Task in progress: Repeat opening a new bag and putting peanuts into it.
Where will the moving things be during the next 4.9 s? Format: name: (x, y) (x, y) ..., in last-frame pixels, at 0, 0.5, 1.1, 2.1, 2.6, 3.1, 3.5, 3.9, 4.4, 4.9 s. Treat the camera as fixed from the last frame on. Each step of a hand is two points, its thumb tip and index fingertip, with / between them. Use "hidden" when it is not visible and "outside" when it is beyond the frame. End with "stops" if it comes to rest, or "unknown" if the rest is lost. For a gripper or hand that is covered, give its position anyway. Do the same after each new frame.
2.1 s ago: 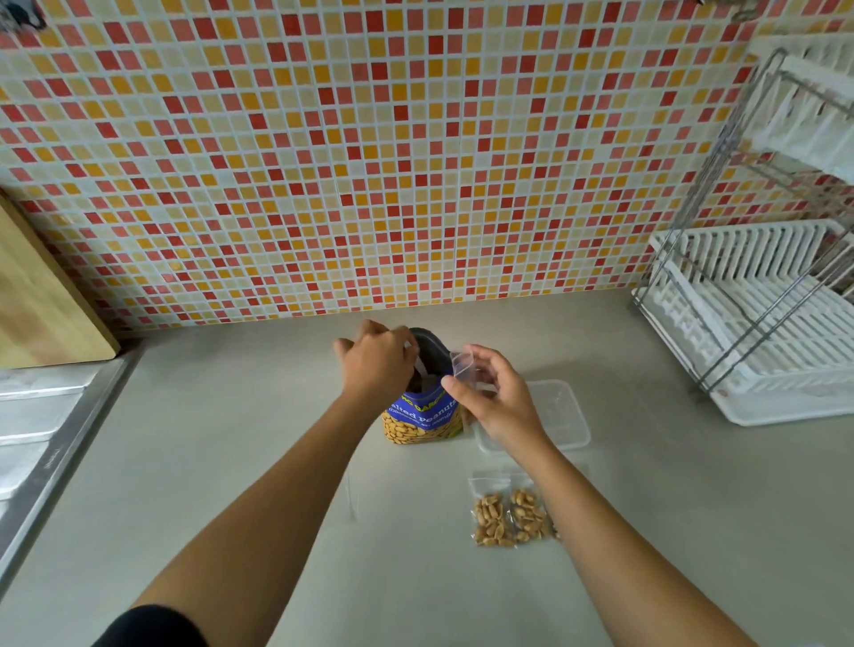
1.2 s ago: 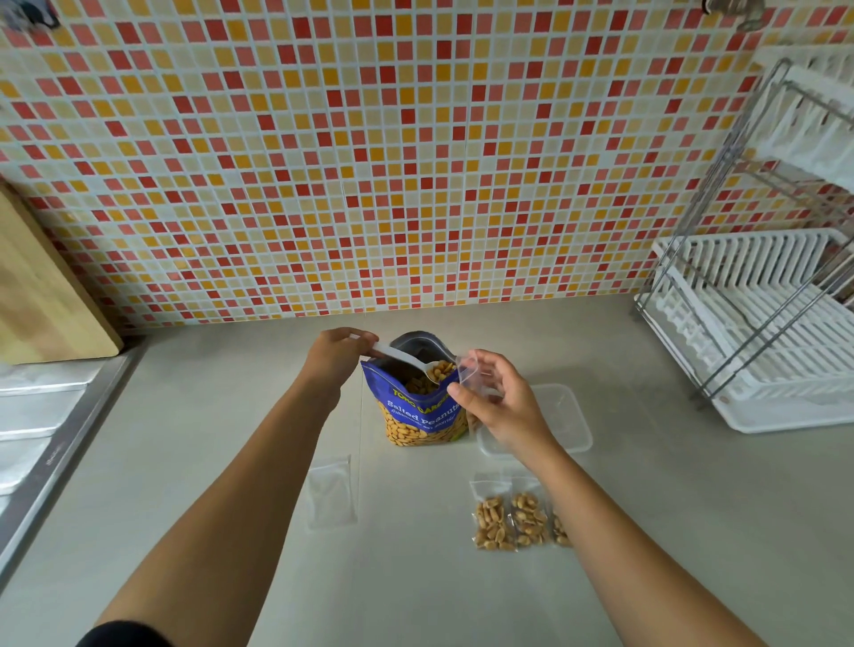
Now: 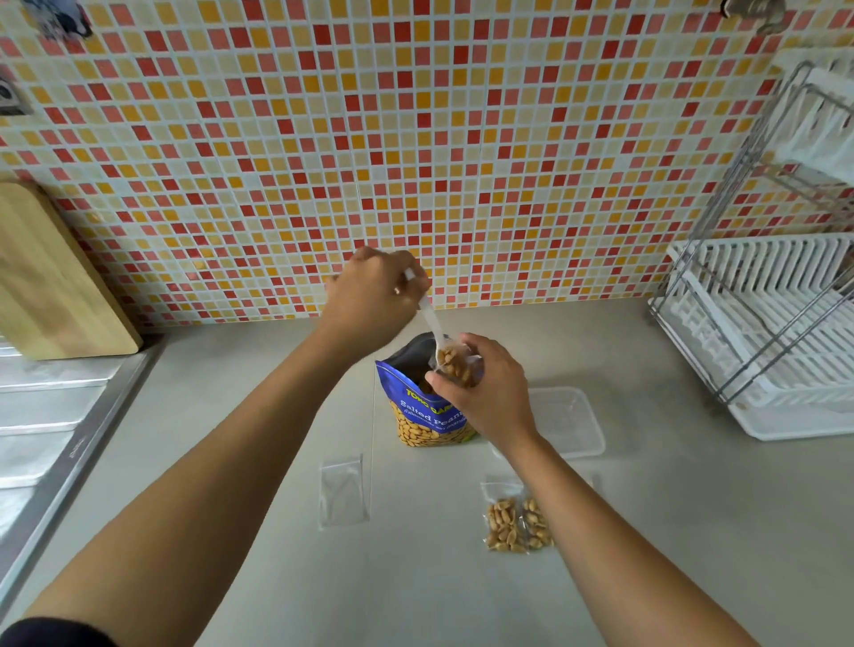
white plastic spoon: (434, 321) (405, 324) hidden (389, 360) stops
small clear zip bag: (462, 367) (483, 359) (483, 344) (477, 496) (467, 517) stops
small clear zip bag: (342, 491) (342, 491) (342, 491) (342, 491) (342, 491) (346, 479) (337, 490) (338, 485) (372, 460) (441, 392)
left hand: (424, 272)/(426, 276) (377, 277)/(383, 284) (427, 345)/(431, 325) (473, 510)/(474, 514) (461, 513)/(446, 521) (348, 485)/(343, 486) (330, 479)/(326, 447) (327, 476)/(331, 473) (370, 454)/(367, 451) (424, 386)/(431, 393)
right hand: (428, 372)/(456, 338) (460, 354)/(488, 331) (471, 321)/(498, 315) (489, 469)/(494, 467) (481, 481)/(482, 482) (412, 494)/(414, 477) (369, 533)/(387, 507) (364, 530)/(386, 499) (400, 469)/(414, 450) (479, 389)/(495, 354)

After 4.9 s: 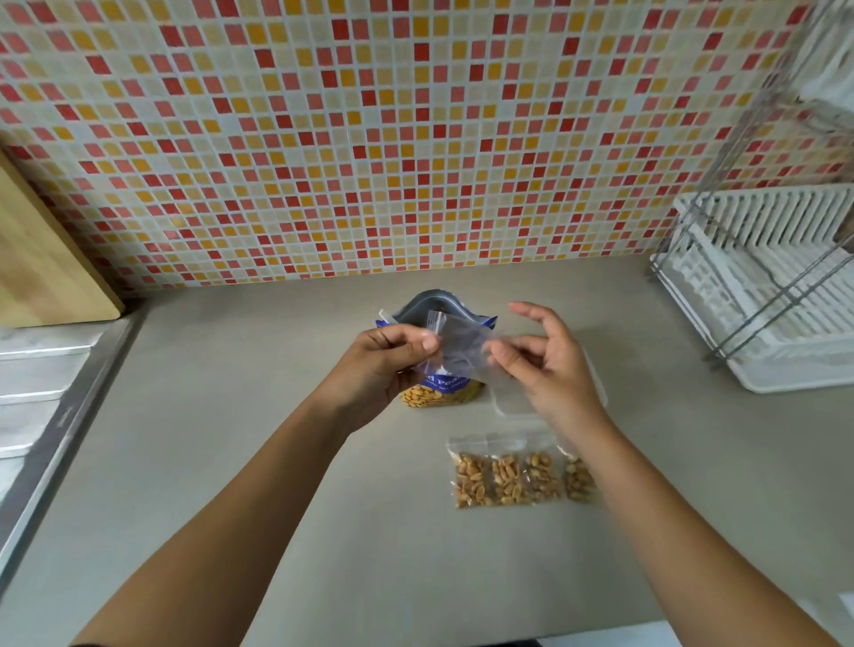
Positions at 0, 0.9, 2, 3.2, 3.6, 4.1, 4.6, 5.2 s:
white plastic spoon: (387, 317) hidden hidden (438, 320) (439, 322) (440, 324) (440, 325) (412, 315)
small clear zip bag: (460, 347) (458, 317) (475, 324) (496, 320) (494, 315) (491, 316) (492, 316) (505, 320)
left hand: (434, 343)/(441, 350) (410, 305)/(419, 313) (436, 309)/(444, 312) (438, 294)/(429, 305) (435, 305)/(431, 306) (430, 305)/(428, 308) (411, 297)/(421, 303) (372, 286)/(383, 293)
right hand: (490, 345)/(507, 309) (496, 311)/(516, 276) (441, 352)/(458, 281) (475, 320)/(488, 294) (474, 320)/(485, 296) (477, 323)/(482, 295) (475, 324)/(483, 298) (479, 330)/(495, 294)

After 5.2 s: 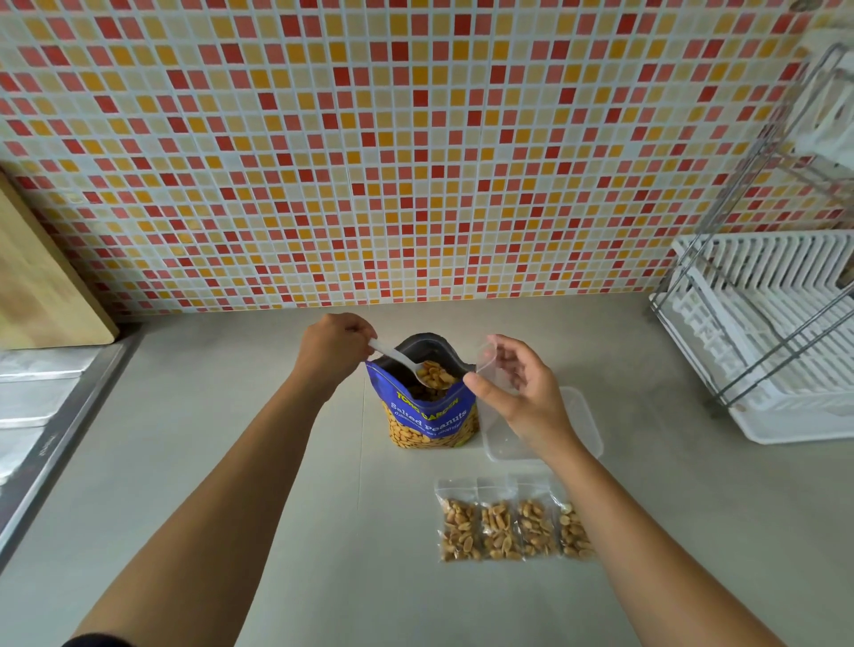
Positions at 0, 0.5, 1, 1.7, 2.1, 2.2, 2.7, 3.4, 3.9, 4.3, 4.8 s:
white plastic spoon: (400, 358) (378, 340) (400, 320) (400, 340) (410, 350) (413, 352) (423, 363) (382, 350) (395, 325) (403, 289) (395, 371)
small clear zip bag: (490, 376) (468, 376) (460, 372) (485, 381) (472, 380) (473, 381) (479, 376) (470, 378) (454, 376) (450, 371) (469, 352)
left hand: (361, 328)/(372, 334) (331, 314)/(347, 320) (367, 278)/(377, 286) (374, 293)/(383, 299) (424, 375)/(415, 360) (422, 367)/(411, 358) (395, 335)/(402, 337) (338, 328)/(350, 335) (357, 281)/(366, 290) (374, 233)/(376, 233) (396, 342)/(394, 332)
right hand: (465, 380)/(485, 340) (440, 389)/(466, 342) (426, 378)/(451, 344) (462, 377)/(482, 349) (456, 390)/(469, 359) (457, 389)/(469, 357) (464, 389)/(473, 355) (447, 387)/(474, 346) (425, 382)/(453, 343) (428, 372)/(456, 340) (456, 331)/(485, 320)

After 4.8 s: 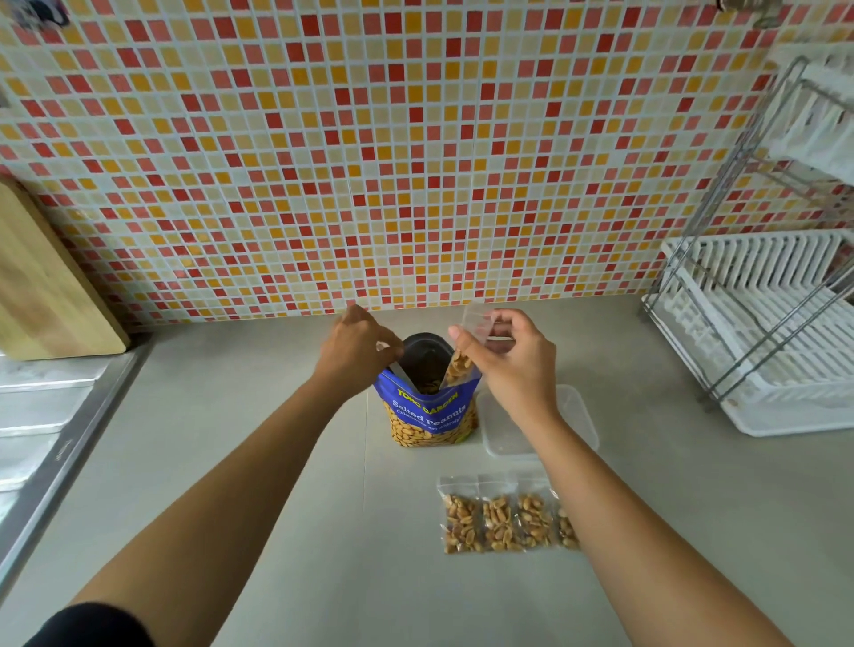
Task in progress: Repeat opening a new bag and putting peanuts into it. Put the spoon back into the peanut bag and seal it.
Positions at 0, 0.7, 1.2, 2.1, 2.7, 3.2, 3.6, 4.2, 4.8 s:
white plastic spoon: (398, 371) (389, 362) (383, 355) (367, 361) (387, 366) (338, 453) (338, 458) (334, 465) (334, 465)
small clear zip bag: (466, 345) (361, 388) (408, 508) (418, 516) stops
left hand: (398, 342)/(396, 333) (356, 414)/(359, 419) (405, 519)/(400, 530) (378, 350)/(365, 351) (348, 379)/(351, 374) (325, 498)/(332, 506) (333, 504)/(326, 514) (392, 386)/(396, 349) (378, 369)/(380, 363)
right hand: (454, 327)/(481, 317) (377, 358)/(379, 361) (420, 474)/(424, 477) (453, 352)/(464, 343) (461, 345)/(457, 346) (461, 343)/(457, 346) (461, 344)/(456, 347) (447, 404)/(448, 353) (468, 370)/(467, 368)

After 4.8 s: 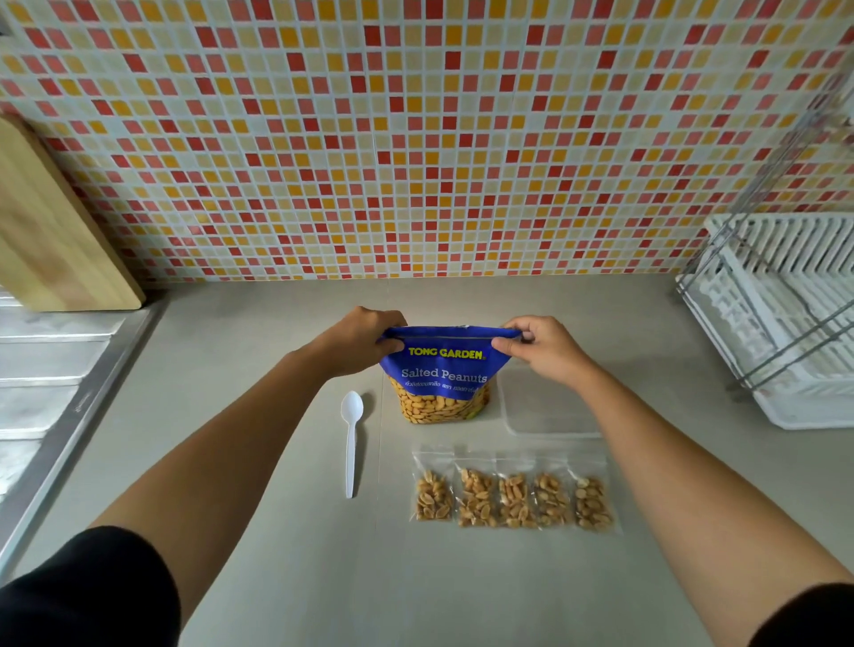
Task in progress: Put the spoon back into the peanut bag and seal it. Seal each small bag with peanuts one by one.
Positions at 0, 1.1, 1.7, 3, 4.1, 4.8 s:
blue salted peanuts pouch: (444, 374) (456, 377) (451, 372) (443, 366) (422, 261) (422, 261)
left hand: (400, 338)/(402, 332) (486, 322)/(481, 321) (422, 322)/(416, 317) (406, 343)/(396, 351) (396, 298)/(384, 299) (420, 461)/(412, 442)
right hand: (493, 344)/(492, 343) (505, 339)/(505, 337) (505, 341)/(507, 337) (471, 360)/(488, 352) (444, 307)/(461, 289) (450, 459)/(450, 445)

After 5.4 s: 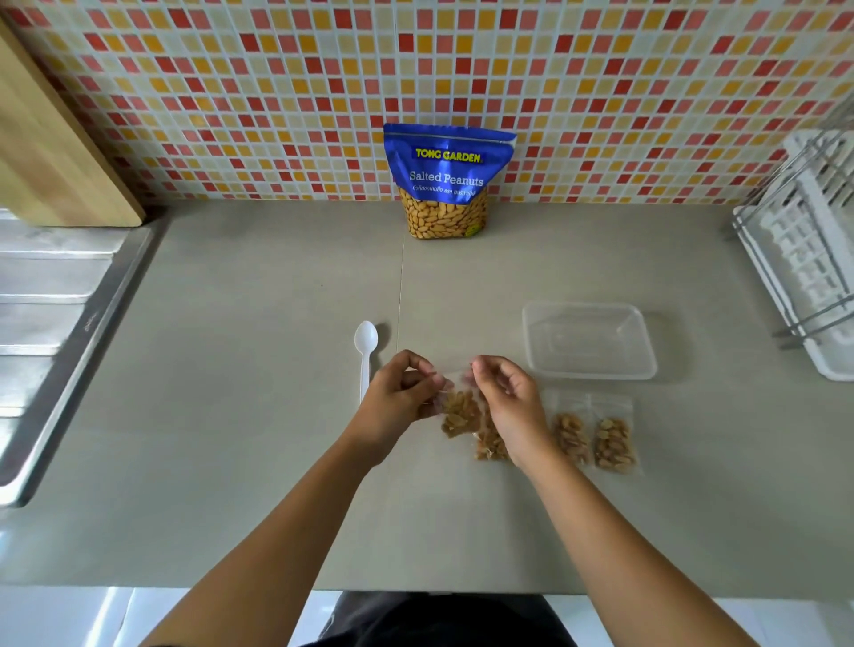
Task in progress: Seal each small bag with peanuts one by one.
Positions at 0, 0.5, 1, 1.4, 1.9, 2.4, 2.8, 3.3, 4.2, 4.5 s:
small clear zip bag: (490, 443) (490, 443) (490, 443) (490, 443) (488, 437) (487, 430) (486, 425) (487, 428) (484, 319) (487, 306)
small clear zip bag: (459, 404) (458, 379) (478, 365) (478, 365) (422, 414) (412, 432) (423, 423) stops
left hand: (440, 377)/(432, 379) (453, 335)/(454, 334) (466, 311)/(466, 313) (440, 316)/(432, 322) (417, 412)/(404, 410) (412, 405)/(396, 389) (473, 387)/(475, 372) (481, 396)/(473, 400) (478, 271)/(477, 275) (468, 266)/(461, 268)
right hand: (472, 362)/(469, 362) (473, 335)/(469, 335) (497, 319)/(490, 324) (499, 319)/(494, 323) (449, 374)/(448, 380) (464, 386)/(462, 379) (520, 401)/(511, 375) (500, 401)/(501, 396) (512, 268)/(506, 271) (520, 257)/(514, 259)

